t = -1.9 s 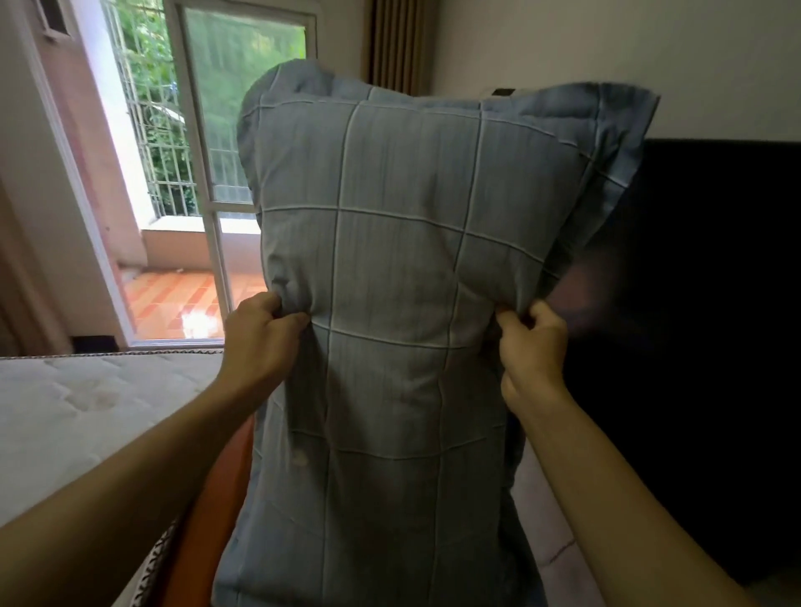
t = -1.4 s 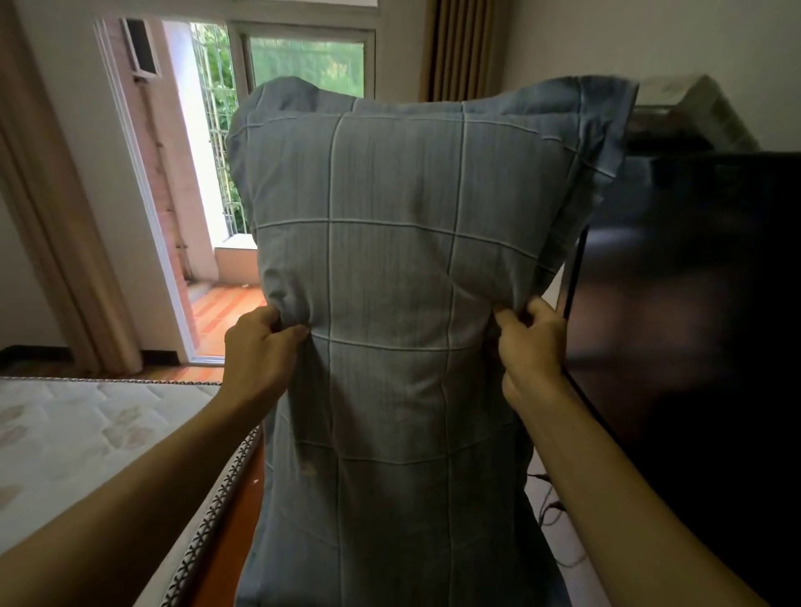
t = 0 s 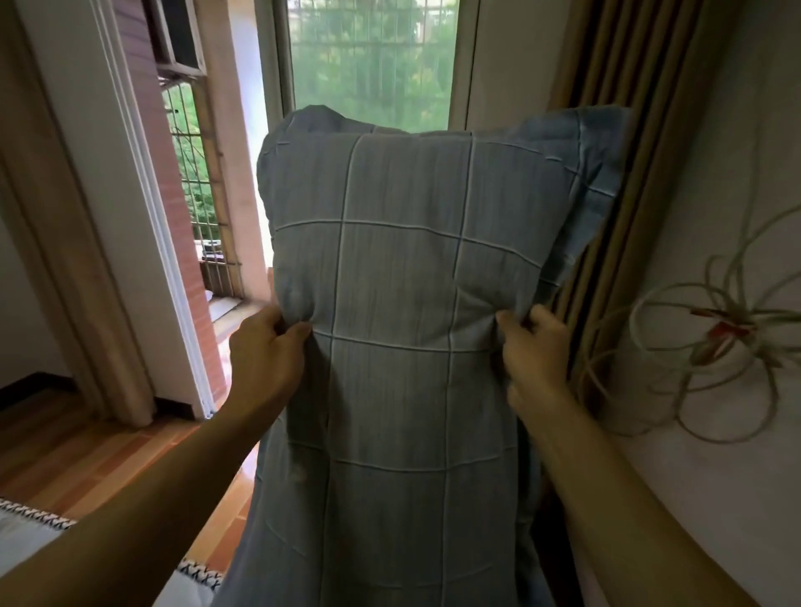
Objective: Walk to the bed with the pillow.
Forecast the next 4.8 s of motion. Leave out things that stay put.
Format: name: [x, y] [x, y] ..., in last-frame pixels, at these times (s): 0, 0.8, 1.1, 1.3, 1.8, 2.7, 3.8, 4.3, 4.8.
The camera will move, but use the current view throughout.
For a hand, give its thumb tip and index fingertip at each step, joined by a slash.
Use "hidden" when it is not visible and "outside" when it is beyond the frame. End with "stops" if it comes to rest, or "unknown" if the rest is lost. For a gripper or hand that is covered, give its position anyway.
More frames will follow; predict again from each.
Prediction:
blue-gray checked pillow: [400, 369] [293, 263] [259, 254] [241, 246] [167, 236] [12, 231] outside outside outside
left hand: [303, 317]/[301, 325] [233, 241]/[231, 249] [203, 238]/[200, 245] [186, 233]/[187, 235] [109, 228]/[114, 236] outside outside outside outside
right hand: [502, 311]/[503, 323] [342, 225]/[341, 225] [299, 220]/[298, 221] [274, 217]/[275, 220] [192, 206]/[198, 212] [37, 206]/[53, 206] outside outside outside

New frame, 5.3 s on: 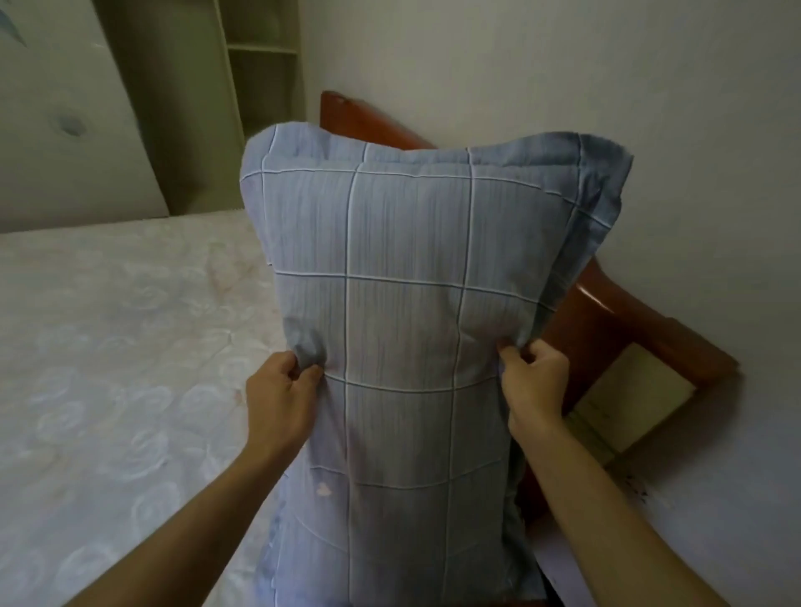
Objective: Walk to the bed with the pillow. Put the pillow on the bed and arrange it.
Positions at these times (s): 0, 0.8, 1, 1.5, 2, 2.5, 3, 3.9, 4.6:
blue-gray checked pillow: [407, 394] [380, 381] [374, 395] [371, 400] [363, 414] [360, 423] [357, 432] [370, 432] [403, 422]
left hand: [313, 361]/[311, 376] [305, 351]/[306, 370] [308, 368]/[308, 388] [319, 366]/[318, 380] [342, 381]/[329, 366] [342, 391]/[331, 374] [324, 420]/[308, 404] [334, 434]/[319, 432] [377, 432]/[348, 428]
right hand: [501, 339]/[504, 359] [440, 345]/[453, 358] [430, 359]/[438, 371] [422, 365]/[423, 373] [388, 390]/[402, 369] [385, 397]/[398, 379] [400, 418]/[420, 402] [412, 416]/[425, 404] [446, 402]/[457, 391]

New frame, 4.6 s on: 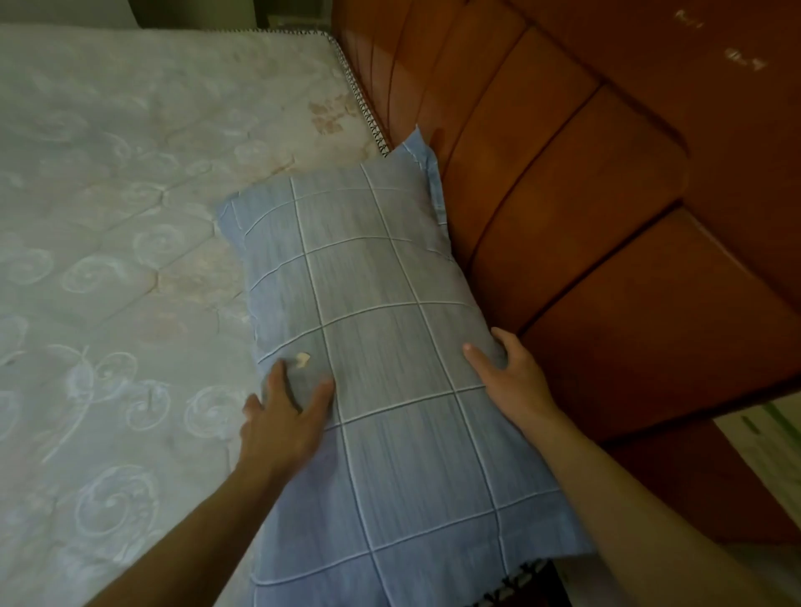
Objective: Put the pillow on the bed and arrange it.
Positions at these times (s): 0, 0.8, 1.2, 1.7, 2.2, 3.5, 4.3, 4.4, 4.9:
blue-gray checked pillow: [382, 363] [369, 334] [372, 327] [371, 330] [371, 320] [423, 324] [428, 342] [431, 340] [443, 329]
left hand: [326, 374]/[285, 358] [369, 265]/[343, 254] [400, 248]/[369, 228] [398, 266]/[370, 250] [349, 252]/[343, 258] [474, 322]/[446, 285] [518, 388]/[511, 392] [517, 380]/[510, 381] [526, 357]/[528, 348]
right hand: [466, 341]/[489, 323] [446, 268]/[462, 261] [441, 254]/[458, 257] [445, 270]/[443, 293] [452, 257]/[452, 272] [520, 310]/[530, 305] [553, 365]/[554, 376] [560, 354]/[559, 367] [570, 323]/[571, 338]

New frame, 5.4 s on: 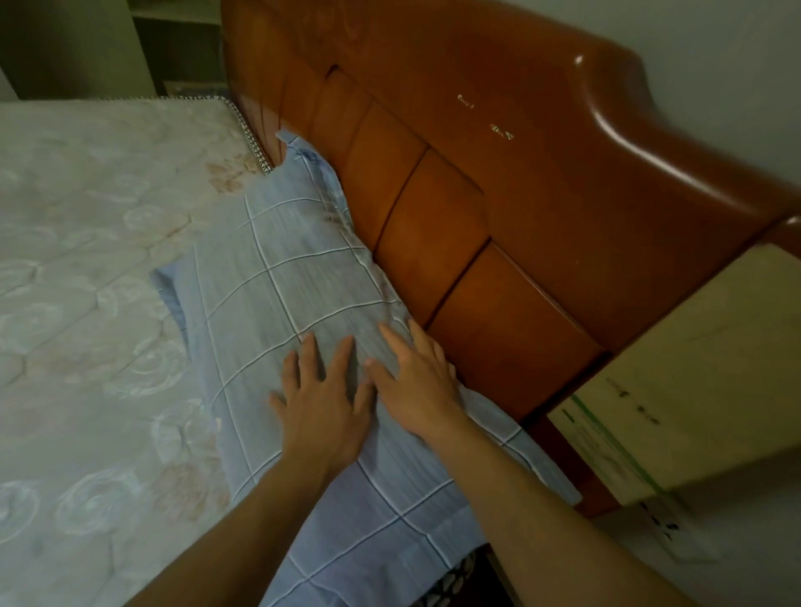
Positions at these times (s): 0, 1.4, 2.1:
blue-gray checked pillow: [319, 365] [280, 339] [276, 332]
left hand: [369, 371]/[344, 331] [233, 335]/[199, 346] [232, 339]/[205, 347]
right hand: [366, 357]/[381, 318] [333, 277]/[345, 279] [317, 285]/[334, 265]

